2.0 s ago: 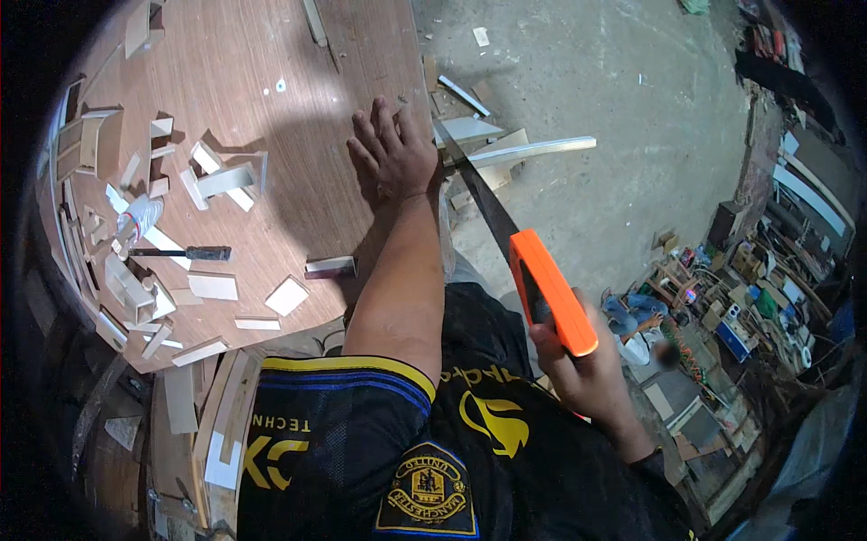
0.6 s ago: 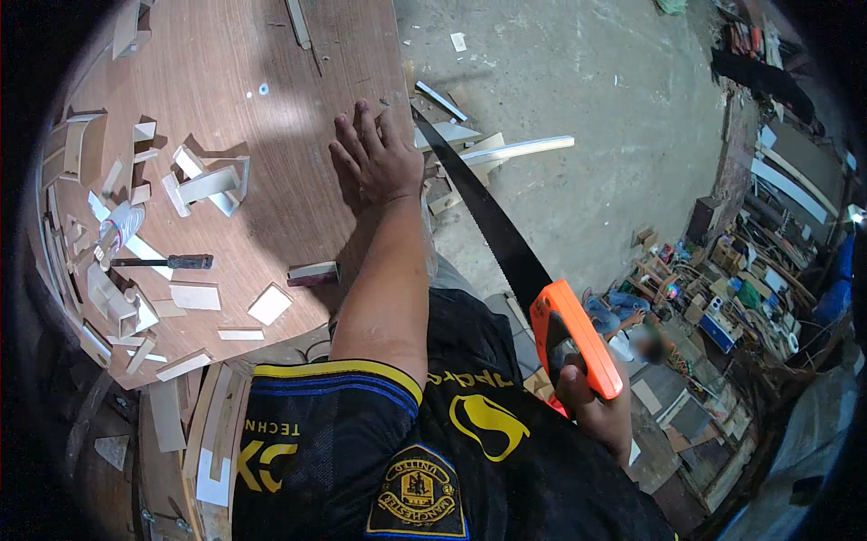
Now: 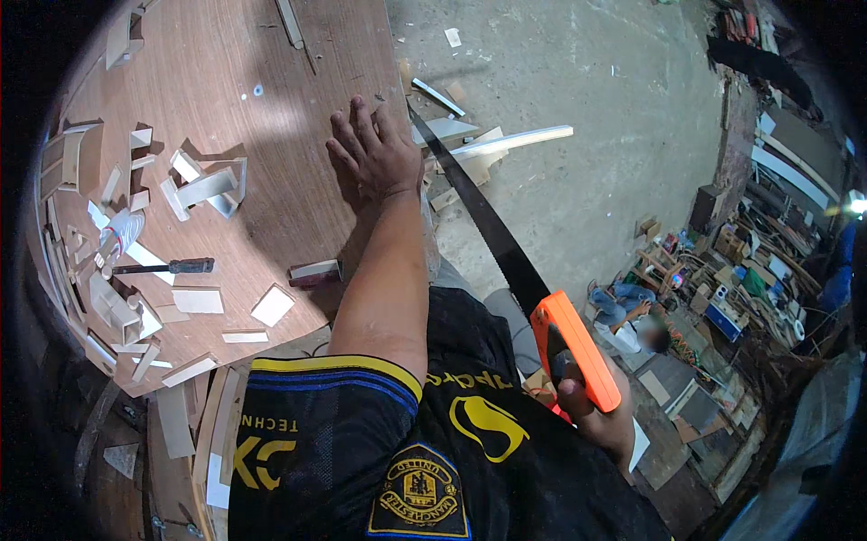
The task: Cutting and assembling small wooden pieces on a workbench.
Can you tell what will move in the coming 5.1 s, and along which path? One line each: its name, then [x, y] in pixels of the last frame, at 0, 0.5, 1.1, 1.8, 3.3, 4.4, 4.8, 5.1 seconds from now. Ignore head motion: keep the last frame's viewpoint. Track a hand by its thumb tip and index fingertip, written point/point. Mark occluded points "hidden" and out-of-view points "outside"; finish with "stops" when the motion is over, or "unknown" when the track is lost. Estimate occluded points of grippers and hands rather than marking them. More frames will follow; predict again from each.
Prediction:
hand saw with orange handle: [528, 289] [516, 285] [510, 259] [493, 219] [483, 216] [481, 221] [517, 293] [488, 245]
long pale wooden strip: [501, 143] [503, 143] [512, 146] [510, 147] [503, 148] [505, 138] [500, 135] [498, 164]
right hand: [556, 389]/[564, 366] [540, 386]/[549, 352] [534, 352]/[544, 318] [519, 302]/[526, 289] [498, 283]/[508, 264] [496, 308]/[505, 283] [527, 364]/[539, 332] [499, 308]/[506, 286]

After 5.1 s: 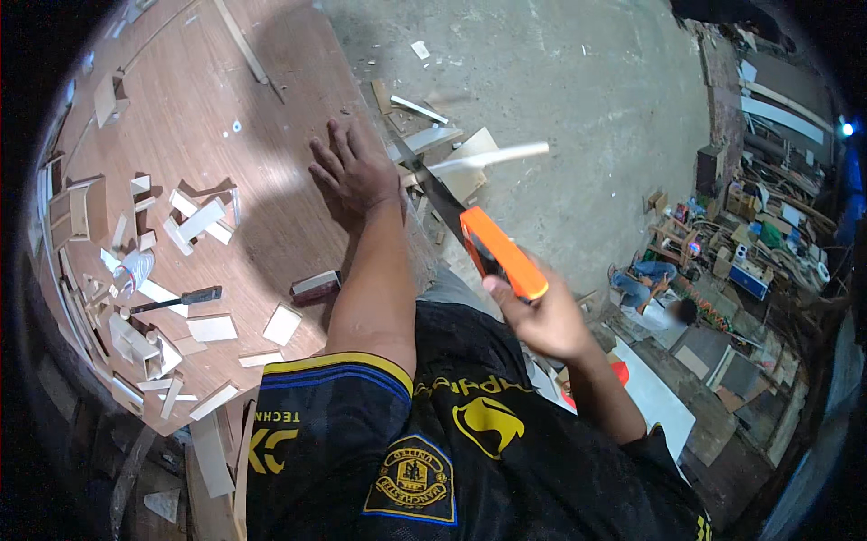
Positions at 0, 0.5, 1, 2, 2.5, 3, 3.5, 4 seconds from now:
hand saw with orange handle: [465, 223] [452, 199] [452, 197] [501, 305] [518, 259] [510, 256] [498, 270] [505, 268]
long pale wooden strip: [485, 158] [485, 135] [490, 132] [399, 108] stops
short pale wooden strip: hidden hidden hidden hidden [349, 216] [313, 251] [305, 314] [319, 300]
left hand: [365, 141]/[354, 120] [370, 144]/[354, 123] [376, 148]/[359, 122] [384, 166]/[364, 144] [345, 220]/[353, 209] [311, 263]/[310, 239] [299, 328]/[299, 299] [320, 314]/[309, 300]
right hand: [486, 284]/[492, 261] [469, 272]/[479, 241] [474, 263]/[482, 247] [508, 315]/[506, 314] [521, 273]/[522, 268] [517, 266]/[517, 262] [502, 280]/[502, 269] [509, 275]/[512, 267]

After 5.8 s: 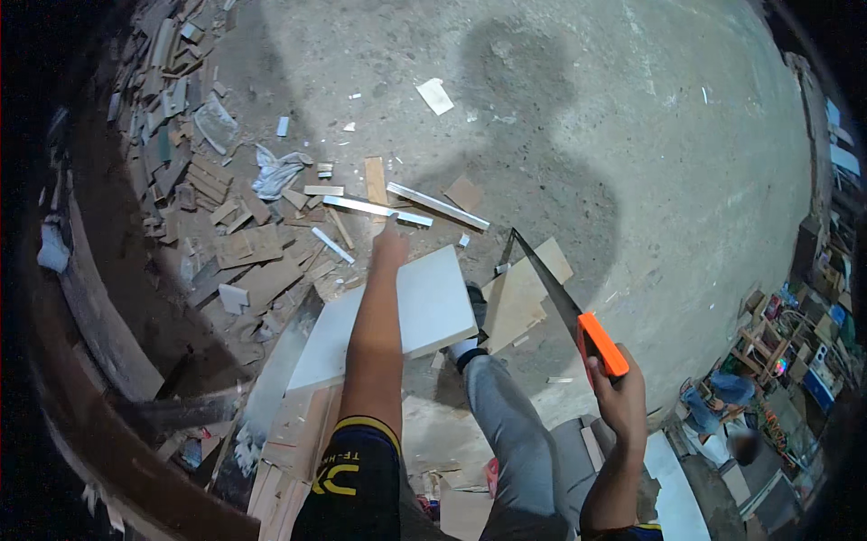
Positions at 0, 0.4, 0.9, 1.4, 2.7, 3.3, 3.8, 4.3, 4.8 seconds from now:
hand saw with orange handle: [569, 311] [571, 306] [571, 318] [559, 358] outside hidden hidden hidden [87, 414]
long pale wooden strip: [377, 210] [381, 212] [365, 226] [500, 385] outside outside outside outside outside
left hand: [406, 235]/[396, 217] [415, 222]/[405, 211] [404, 257]/[394, 244] [490, 398]/[477, 378] outside outside outside outside outside
right hand: [593, 357]/[600, 358] [605, 368]/[612, 372] [588, 354]/[592, 359] [550, 370]/[558, 359] outside unknown

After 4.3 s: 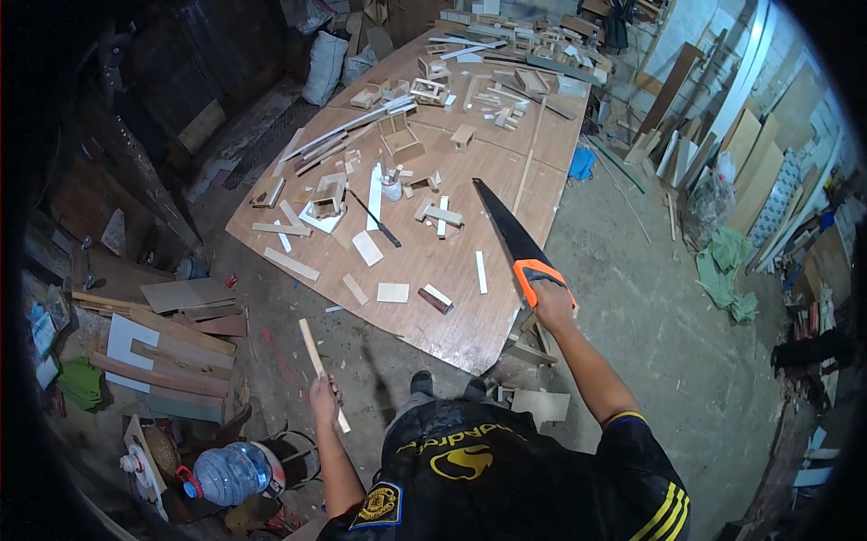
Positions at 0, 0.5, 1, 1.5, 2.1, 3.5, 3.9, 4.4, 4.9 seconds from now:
hand saw with orange handle: [519, 243] [500, 224] [501, 214] stops
long pale wooden strip: [322, 375] [316, 415] [313, 424] [306, 318] [334, 260] [342, 244] stops
short pale wooden strip: [481, 272] [481, 272] [481, 272] [486, 273] [448, 301] [370, 241] [333, 253] [355, 254] [338, 258]
white wooden strip: [283, 237] [283, 237] [283, 237] [283, 237] [283, 237] [278, 248] [284, 238] [284, 256] [308, 246]
left hand: [322, 373]/[332, 380] [311, 417]/[322, 421] [309, 431]/[322, 433] [310, 330]/[315, 337] [343, 279]/[345, 284] [294, 248]/[295, 258] [308, 259]/[311, 257] [300, 275]/[309, 263] [325, 255]/[337, 248]
right hand: [535, 296]/[533, 288] [504, 279]/[504, 265] [497, 270]/[500, 260] [491, 294]/[500, 287] [442, 327]/[451, 327] [383, 283]/[393, 273] [360, 288]/[365, 274] [378, 290]/[380, 271] [363, 293]/[365, 269]

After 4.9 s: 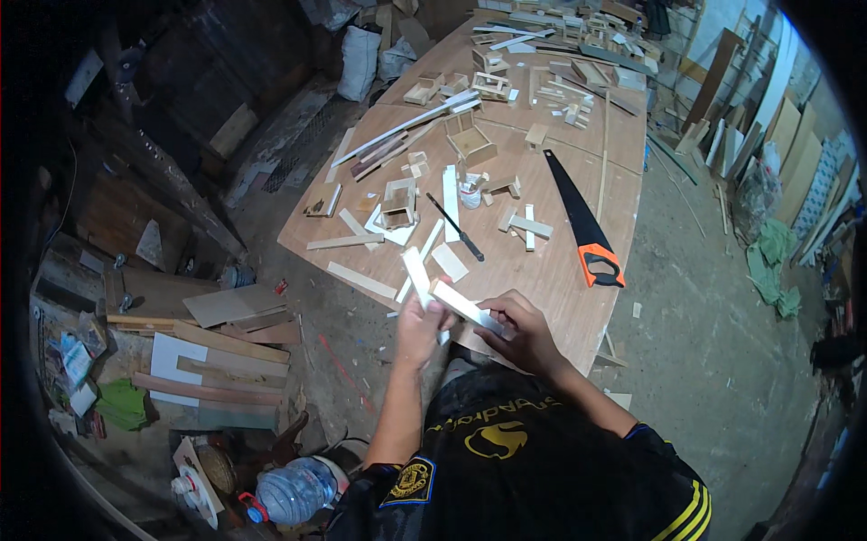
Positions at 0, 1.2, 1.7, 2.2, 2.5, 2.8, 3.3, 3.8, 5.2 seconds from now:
short pale wooden strip: [467, 308] [428, 346] [446, 334] [448, 331] [445, 333] [440, 337] [441, 340] hidden [357, 316]
white wooden strip: [425, 293] [409, 315] [430, 305] [434, 310] [431, 321] [424, 326] [425, 335] [376, 328] [273, 323]
sanding block with dark red sandpaper: hidden [521, 315] [489, 303] [500, 281] [476, 310] [463, 303] [459, 307] [520, 315] [535, 311]
left hand: [432, 292]/[440, 279] [406, 313]/[436, 316] [431, 312]/[455, 321] [437, 314]/[457, 329] [433, 318]/[447, 331] [429, 327]/[445, 340] [427, 329]/[447, 342] [388, 324]/[403, 322] [327, 316]/[336, 305]
right hand: [479, 333]/[482, 308] [517, 318]/[529, 298] [486, 316]/[495, 283] [490, 307]/[495, 272] [475, 311]/[481, 282] [461, 315]/[466, 285] [457, 321]/[460, 293] [513, 321]/[526, 309] [348, 321]/[355, 310]

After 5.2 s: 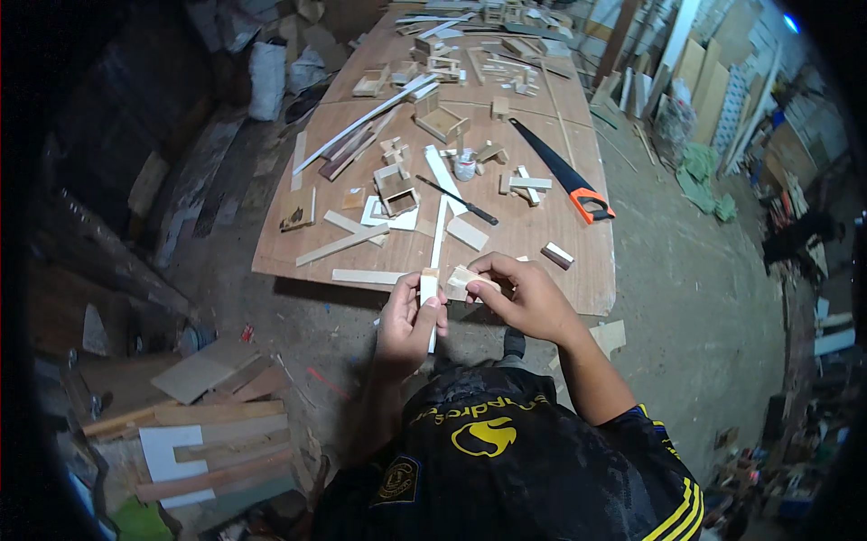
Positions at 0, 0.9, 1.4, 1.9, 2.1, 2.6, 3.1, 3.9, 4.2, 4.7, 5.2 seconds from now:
short pale wooden strip: [474, 281] [489, 264] [544, 256] [580, 225] [597, 216] [599, 209] [578, 215] [525, 258] [486, 237] [426, 228] [419, 243]
white wooden strip: [429, 306] [456, 274] [491, 240] [552, 219] [575, 210] [571, 205] [562, 216] [508, 267] [464, 249] [405, 237] [371, 245]
left hand: [433, 296]/[437, 282] [466, 260]/[471, 251] [501, 219]/[505, 218] [561, 210]/[559, 208] [585, 207]/[581, 203] [580, 207]/[571, 199] [570, 213]/[563, 209] [522, 260]/[515, 263] [477, 248]/[473, 246] [413, 238]/[414, 233] [376, 243]/[380, 242]
right hand: [478, 286]/[473, 275] [497, 269]/[493, 259] [529, 237]/[519, 231] [590, 223]/[575, 215] [608, 218]/[593, 212] [602, 207]/[587, 205] [587, 220]/[573, 217] [538, 256]/[527, 256] [496, 239]/[485, 236] [431, 231]/[427, 226] [444, 220]/[439, 206]

